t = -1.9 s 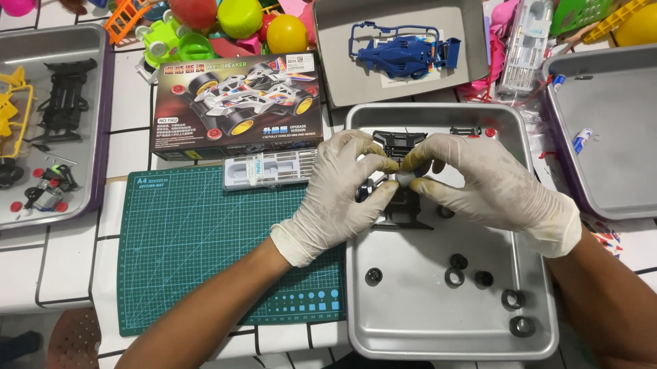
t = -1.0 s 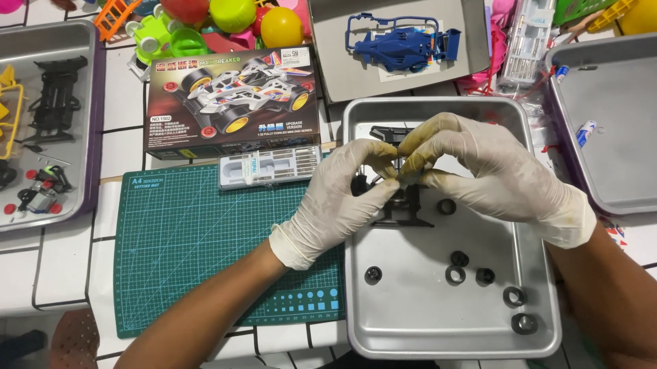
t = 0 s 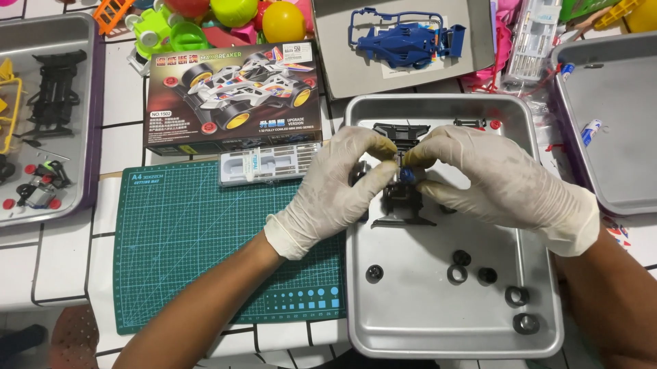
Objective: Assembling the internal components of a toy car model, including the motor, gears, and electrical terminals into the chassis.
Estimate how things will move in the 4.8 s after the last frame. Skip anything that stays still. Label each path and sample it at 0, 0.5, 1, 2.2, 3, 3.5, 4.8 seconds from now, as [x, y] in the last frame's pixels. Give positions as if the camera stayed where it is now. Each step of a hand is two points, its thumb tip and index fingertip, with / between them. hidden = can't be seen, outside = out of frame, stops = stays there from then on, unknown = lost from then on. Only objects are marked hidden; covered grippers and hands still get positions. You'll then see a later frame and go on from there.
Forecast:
black toy car chassis: [401, 176] [402, 176] [399, 177] [399, 178] [398, 178] [404, 173] [410, 132]
small silver and blue motor: [407, 174] hidden hidden hidden [396, 193] [404, 184] [422, 158]
left hand: [393, 166]/[392, 152] [392, 212]/[384, 171] [392, 210]/[384, 170] [388, 208]/[382, 176] [390, 206]/[385, 167] [389, 202]/[385, 167] [402, 172]/[379, 120]
right hand: [420, 190]/[405, 163] [409, 202]/[392, 177] [409, 203]/[388, 185] [405, 200]/[400, 190] [404, 195]/[407, 163] [404, 184]/[417, 151] [429, 154]/[424, 84]

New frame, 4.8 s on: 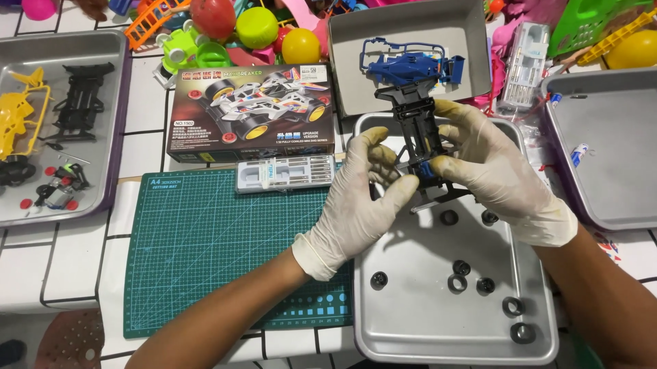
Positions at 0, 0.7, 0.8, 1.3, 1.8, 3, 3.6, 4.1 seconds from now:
black toy car chassis: [421, 144] [416, 150] [416, 149] [418, 145] [407, 141] [409, 144] [415, 140] [416, 143]
small silver and blue motor: [429, 169] [430, 180] [428, 181] [426, 182] [419, 178] stops
left hand: [413, 179]/[391, 134] [428, 192]/[414, 186] [427, 195]/[415, 186] [430, 199]/[413, 190] [417, 189]/[408, 181] [415, 190]/[399, 191] [418, 200]/[402, 181] [410, 187]/[399, 181]
right hand: [437, 164]/[431, 104] [436, 176]/[420, 125] [436, 178]/[415, 139] [431, 181]/[417, 142] [441, 174]/[420, 146] [429, 185]/[421, 144] [426, 176]/[420, 137] [444, 159]/[426, 137]

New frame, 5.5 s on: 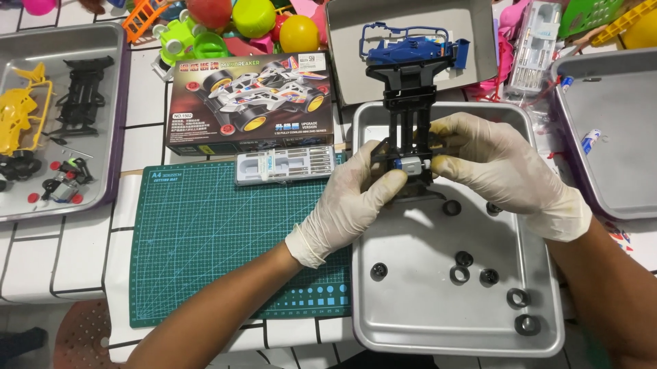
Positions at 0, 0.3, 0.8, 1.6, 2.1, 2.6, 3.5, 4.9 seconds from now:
black toy car chassis: [410, 125] [390, 133] [378, 161] [376, 175] [377, 161] [342, 128] [343, 121] [360, 126]
small silver and blue motor: [410, 165] [404, 170] [419, 166] [417, 172] [415, 165] [379, 136] [370, 133] [381, 152]
left hand: [404, 173]/[408, 155] [409, 180]/[404, 160] [420, 181]/[428, 177] [412, 184]/[421, 157] [413, 178]/[412, 151] [374, 142]/[367, 176] [370, 142]/[357, 138] [395, 156]/[377, 140]
right hand: [436, 167]/[424, 136] [430, 164]/[437, 137] [416, 187]/[436, 140] [413, 178]/[432, 146] [415, 171]/[428, 142] [458, 133]/[465, 104] [456, 144]/[466, 135] [467, 139]/[468, 125]

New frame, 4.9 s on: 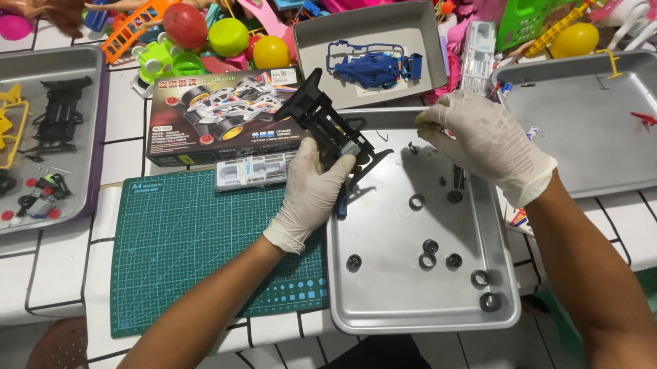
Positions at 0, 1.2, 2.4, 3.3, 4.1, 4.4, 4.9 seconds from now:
black toy car chassis: [331, 128] [386, 163] [380, 179] stops
small silver and blue motor: [350, 150] [379, 186] hidden hidden hidden hidden hidden
small green gear: hidden [449, 138] [378, 171] [375, 173] [361, 152] [350, 143] [357, 151]
left hand: [362, 152]/[347, 140] [383, 188]/[372, 148] [377, 175]/[377, 178] [376, 177]/[377, 178] [354, 155]/[362, 150] [346, 150]/[349, 146] [354, 156]/[353, 160]
right hand: [426, 137]/[426, 124] [455, 152]/[458, 141] [447, 154]/[445, 131] [446, 167]/[449, 148] [396, 146]/[397, 130] [368, 142]/[367, 128] [371, 146]/[367, 141]

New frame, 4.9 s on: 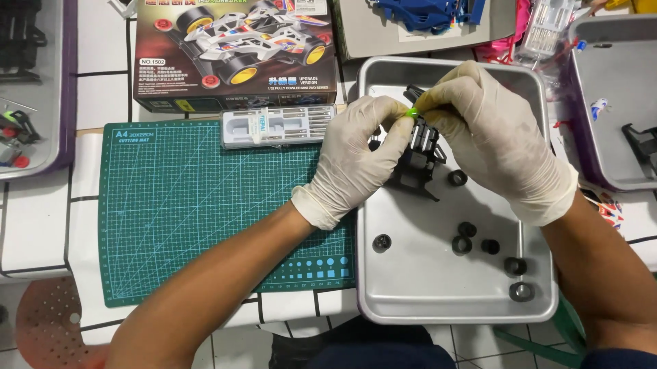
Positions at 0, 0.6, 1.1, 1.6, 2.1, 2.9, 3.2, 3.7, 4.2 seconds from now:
small green gear: [412, 112] [413, 113] [415, 118] [418, 122] [415, 128] [424, 120] [422, 135] [419, 144] [417, 145]
thin metal axle: [419, 113] [420, 115] [421, 117] [423, 121] [422, 128] [431, 119] [427, 132] [426, 140] [422, 142]
left hand: [407, 119]/[406, 124] [408, 120]/[407, 129] [411, 126]/[410, 131] [415, 130]/[411, 125] [411, 134]/[413, 130] [415, 131]/[420, 123] [420, 137]/[418, 122] [416, 141]/[416, 145] [416, 140]/[413, 155]
right hand: [426, 106]/[425, 100] [435, 106]/[429, 100] [437, 106]/[430, 100] [448, 115]/[430, 104] [438, 120]/[428, 113] [443, 115]/[437, 103] [431, 126]/[433, 114] [436, 136]/[430, 131] [434, 133]/[424, 136]

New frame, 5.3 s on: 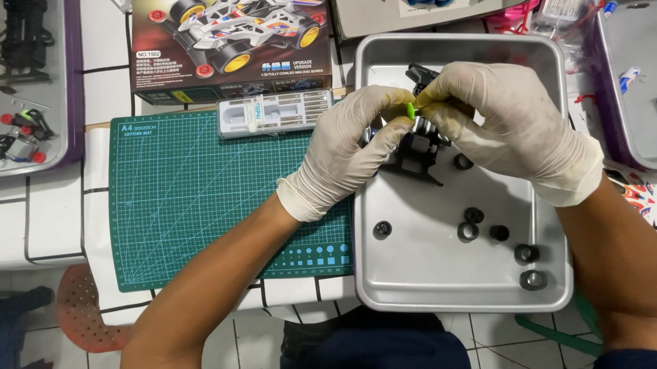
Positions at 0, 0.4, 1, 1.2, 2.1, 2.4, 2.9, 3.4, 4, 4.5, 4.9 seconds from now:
small green gear: [411, 111] [410, 112] [424, 88] [412, 97] [333, 157] [306, 177] [257, 152] [255, 156] [240, 159] [248, 158] [241, 163]
thin metal axle: [419, 111] [417, 112] [436, 81] [420, 93] hidden hidden [270, 146] [271, 154] [273, 154] [273, 154] [282, 153]
left hand: [407, 122]/[412, 99] [404, 123]/[413, 103] [364, 79]/[373, 57] [328, 57]/[343, 45] [245, 126]/[242, 117] [254, 134]/[240, 110] [251, 169]/[254, 153] [254, 171]/[253, 159] [234, 171]/[244, 151] [256, 164]/[245, 140] [250, 166]/[237, 150]
right hand: [421, 109]/[428, 97] [421, 110]/[425, 107] [441, 79]/[443, 69] [437, 92]/[429, 91] [308, 171]/[313, 176] [311, 170]/[321, 166] [276, 149]/[279, 137] [278, 157]/[272, 150] [289, 158]/[258, 130] [277, 153]/[262, 140] [293, 150]/[276, 141]

